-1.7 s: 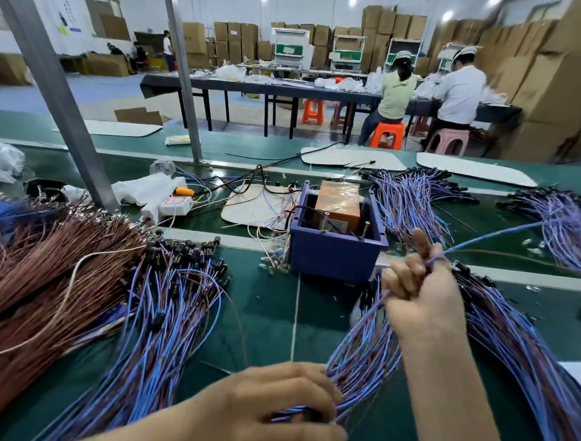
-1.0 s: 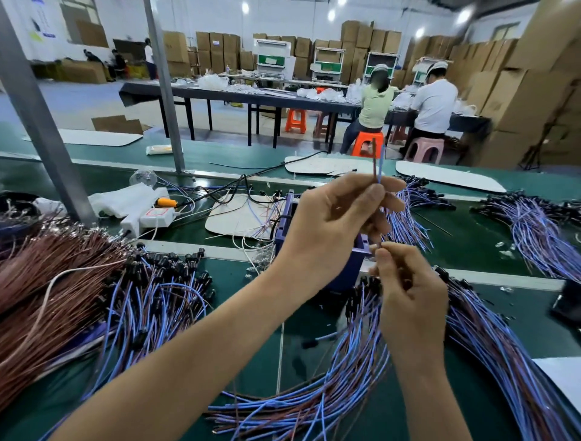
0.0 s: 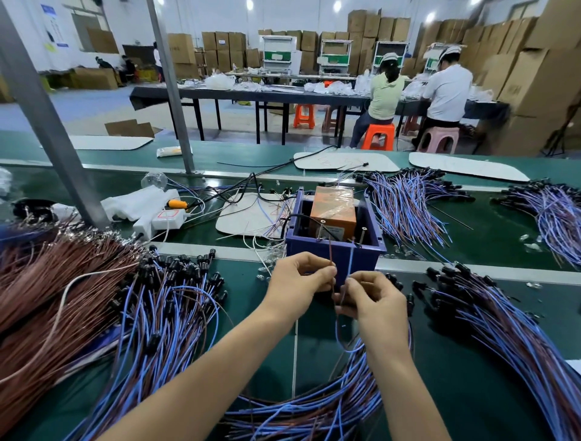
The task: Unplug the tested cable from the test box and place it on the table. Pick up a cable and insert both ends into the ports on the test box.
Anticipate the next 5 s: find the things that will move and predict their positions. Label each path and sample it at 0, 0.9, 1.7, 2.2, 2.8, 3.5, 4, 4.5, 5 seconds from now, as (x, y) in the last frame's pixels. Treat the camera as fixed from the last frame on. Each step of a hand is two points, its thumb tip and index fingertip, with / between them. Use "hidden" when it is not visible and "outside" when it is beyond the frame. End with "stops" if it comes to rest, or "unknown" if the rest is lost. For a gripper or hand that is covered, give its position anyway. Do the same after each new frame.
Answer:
blue and brown cable with black socket: (342, 344) (339, 339) (338, 339) (322, 355) hidden hidden hidden hidden hidden
blue and brown cable with black socket: hidden hidden hidden hidden hidden hidden (157, 249) (170, 212) (166, 191)
left hand: (334, 271)/(335, 269) (319, 254)/(326, 258) (317, 259)/(323, 263) (280, 305)/(313, 317) (200, 275)/(205, 273) (189, 267)/(189, 262) (170, 221)/(170, 229) (180, 190)/(182, 190) (170, 187)/(171, 192)
right hand: (348, 281)/(346, 281) (355, 277)/(356, 263) (354, 280)/(353, 265) (328, 322)/(311, 313) (306, 355)/(295, 362) (300, 349)/(286, 356) stops

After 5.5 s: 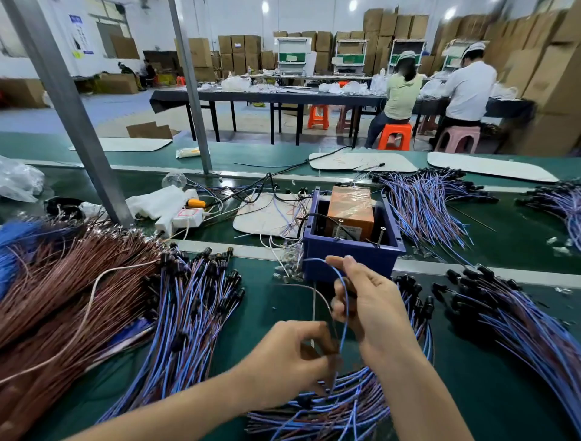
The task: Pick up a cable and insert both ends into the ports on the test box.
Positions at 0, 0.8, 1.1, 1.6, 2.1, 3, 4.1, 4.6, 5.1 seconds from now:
blue and brown cable with black socket: (345, 318) (383, 245) (391, 260) (362, 313) (368, 322) (357, 353) (353, 355) (353, 357) (354, 360)
left hand: (332, 361)/(331, 369) (357, 221)/(356, 189) (315, 203)/(268, 157) (345, 273)/(326, 223) (330, 255)/(336, 245) (328, 247)/(323, 248) (330, 248)/(325, 248) (331, 247)/(329, 247) (333, 237)/(338, 239)
right hand: (342, 260)/(323, 262) (377, 246)/(366, 228) (384, 256)/(372, 245) (345, 299)/(339, 300) (366, 290)/(344, 327) (371, 279)/(370, 265) (373, 279)/(372, 266) stops

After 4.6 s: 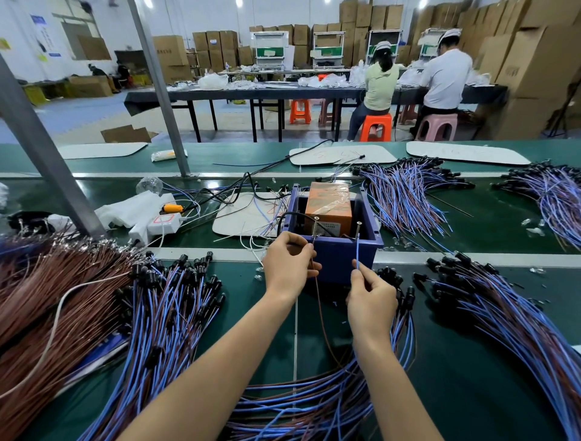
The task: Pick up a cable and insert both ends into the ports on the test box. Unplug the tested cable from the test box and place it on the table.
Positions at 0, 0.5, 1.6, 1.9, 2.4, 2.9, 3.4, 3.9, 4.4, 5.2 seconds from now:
blue and brown cable with black socket: (338, 355) (338, 358) (340, 357) (326, 367) (318, 394) (318, 394) (318, 394) hidden hidden hidden
blue and brown cable with black socket: hidden hidden hidden hidden hidden hidden hidden (314, 254) (422, 280) (425, 235)
left hand: (309, 245)/(307, 246) (311, 235)/(316, 236) (313, 231)/(315, 236) (284, 277)/(291, 277) (193, 325)/(200, 315) (203, 319)/(196, 307) (208, 320)/(195, 305) (342, 238)/(352, 221) (331, 349)/(357, 341) (420, 195)/(434, 170)
right hand: (357, 270)/(355, 258) (356, 272)/(353, 257) (355, 273)/(350, 259) (327, 326)/(308, 334) (371, 340)/(374, 337) (388, 330)/(386, 330) (393, 314)/(399, 301) (323, 248)/(297, 268) (449, 198)/(421, 193) (422, 200)/(424, 178)

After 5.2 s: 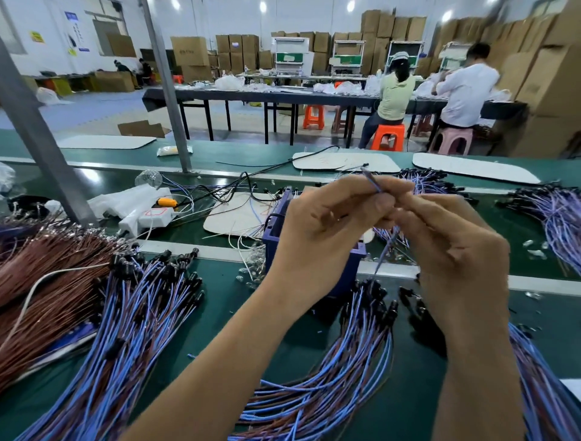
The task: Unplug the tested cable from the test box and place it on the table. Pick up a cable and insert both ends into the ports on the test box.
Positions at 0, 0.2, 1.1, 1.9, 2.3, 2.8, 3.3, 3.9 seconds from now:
blue and brown cable with black socket: (389, 246) (372, 242) (336, 288) (328, 328) (324, 328) (324, 329) hidden hidden
left hand: (384, 203)/(399, 177) (370, 210)/(376, 203) (339, 251)/(338, 254) (286, 254)/(292, 263) (287, 252)/(294, 260) (289, 253)/(296, 261) (253, 325)/(247, 337) (182, 255)/(173, 244)
right hand: (390, 209)/(393, 186) (365, 240)/(348, 234) (332, 264)/(338, 261) (346, 271)/(339, 265) (338, 274)/(329, 273) (336, 273)/(329, 264) (280, 361)/(276, 356) (274, 310)/(279, 320)

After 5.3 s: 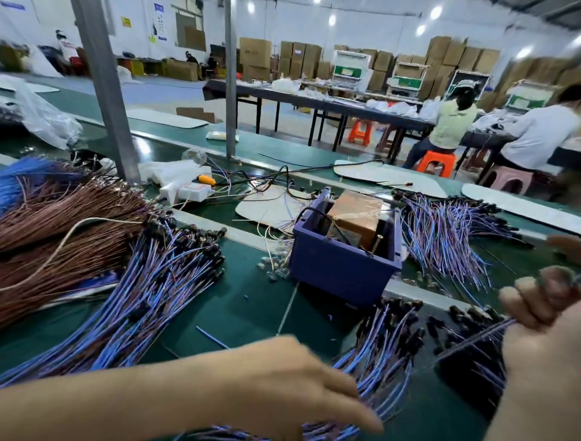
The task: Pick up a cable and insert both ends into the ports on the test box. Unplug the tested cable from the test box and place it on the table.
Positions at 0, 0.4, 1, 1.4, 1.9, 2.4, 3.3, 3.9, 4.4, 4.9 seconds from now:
blue and brown cable with black socket: hidden hidden hidden (383, 290) (347, 308) (333, 309) (326, 305) (326, 301) hidden hidden

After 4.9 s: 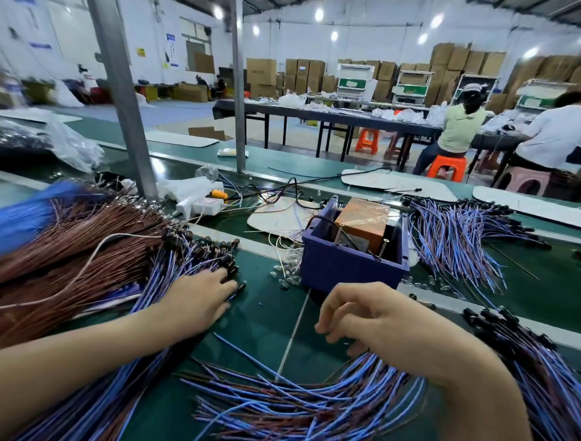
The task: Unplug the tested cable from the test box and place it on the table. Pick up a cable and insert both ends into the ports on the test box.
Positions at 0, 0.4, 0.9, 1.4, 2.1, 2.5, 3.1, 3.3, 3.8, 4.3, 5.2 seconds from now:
blue and brown cable with black socket: hidden hidden (317, 245) (446, 299) (383, 291) (372, 293) (316, 372) (315, 373) (313, 371) (314, 371) (297, 227)
left hand: (231, 299)/(234, 281) (229, 255)/(227, 246) (344, 253)/(352, 231) (305, 358)/(322, 362) (421, 228)/(434, 227) (366, 232)/(376, 233) (325, 251)/(329, 261) (329, 251)/(333, 260) stops
right hand: (334, 318)/(319, 331) (338, 309)/(315, 321) (345, 235)/(293, 232) (545, 231)/(526, 217) (380, 264)/(370, 283) (376, 265)/(363, 268) (371, 296)/(369, 267) (366, 295)/(365, 266) (374, 301)/(363, 287) (369, 293)/(356, 271) (392, 319)/(380, 314)

